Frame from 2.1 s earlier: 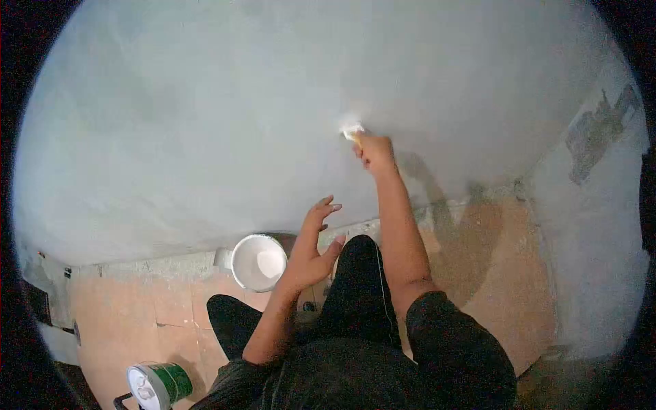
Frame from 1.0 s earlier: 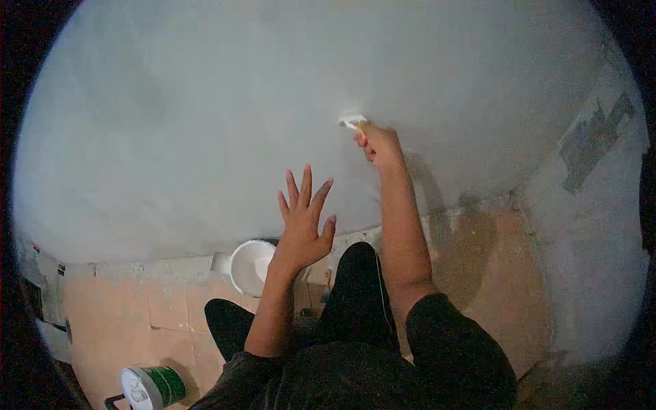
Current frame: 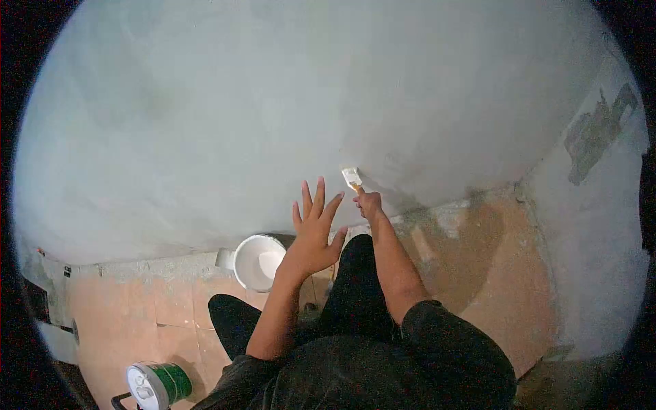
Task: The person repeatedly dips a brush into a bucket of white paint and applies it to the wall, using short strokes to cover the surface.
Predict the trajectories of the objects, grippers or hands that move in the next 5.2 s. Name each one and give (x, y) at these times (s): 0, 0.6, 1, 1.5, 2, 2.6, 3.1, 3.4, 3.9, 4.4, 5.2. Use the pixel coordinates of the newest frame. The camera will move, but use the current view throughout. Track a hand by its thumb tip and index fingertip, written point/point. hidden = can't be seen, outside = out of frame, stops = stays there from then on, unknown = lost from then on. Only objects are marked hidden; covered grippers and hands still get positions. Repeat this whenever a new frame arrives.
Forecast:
paintbrush with yellow handle: (355, 184) (359, 94) (350, 137) (343, 143) (349, 116) (347, 83) (352, 119) (346, 105) (345, 36) (342, 130) (347, 75)
right hand: (357, 183)/(355, 199) (366, 103)/(359, 121) (354, 146)/(348, 165) (348, 149)/(345, 166) (353, 116)/(349, 129) (351, 86)/(351, 104) (357, 119)/(359, 134) (351, 104)/(349, 118) (353, 40)/(347, 57) (346, 131)/(345, 147) (354, 79)/(351, 97)

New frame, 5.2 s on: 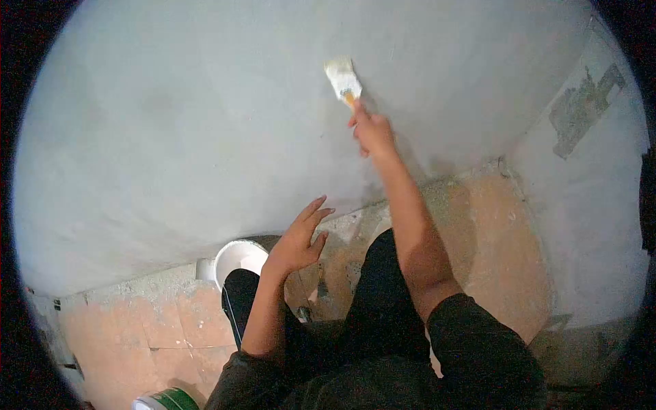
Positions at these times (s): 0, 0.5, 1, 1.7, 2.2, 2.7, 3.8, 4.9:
paintbrush with yellow handle: (348, 94) (354, 170) (368, 101) (357, 166) (354, 154) (376, 137) (358, 143) (348, 192)
left hand: (325, 234)/(333, 210) (327, 233)/(336, 208) (321, 224)/(331, 199) (333, 226)/(345, 204) (327, 207)/(335, 186) (349, 229)/(359, 208) (350, 190)/(358, 172) (331, 199)/(335, 178)
right hand: (358, 101)/(353, 127) (357, 171)/(356, 192) (382, 99)/(376, 130) (359, 163)/(359, 186) (353, 154)/(354, 168) (386, 141)/(381, 160) (361, 140)/(359, 156) (348, 192)/(351, 202)

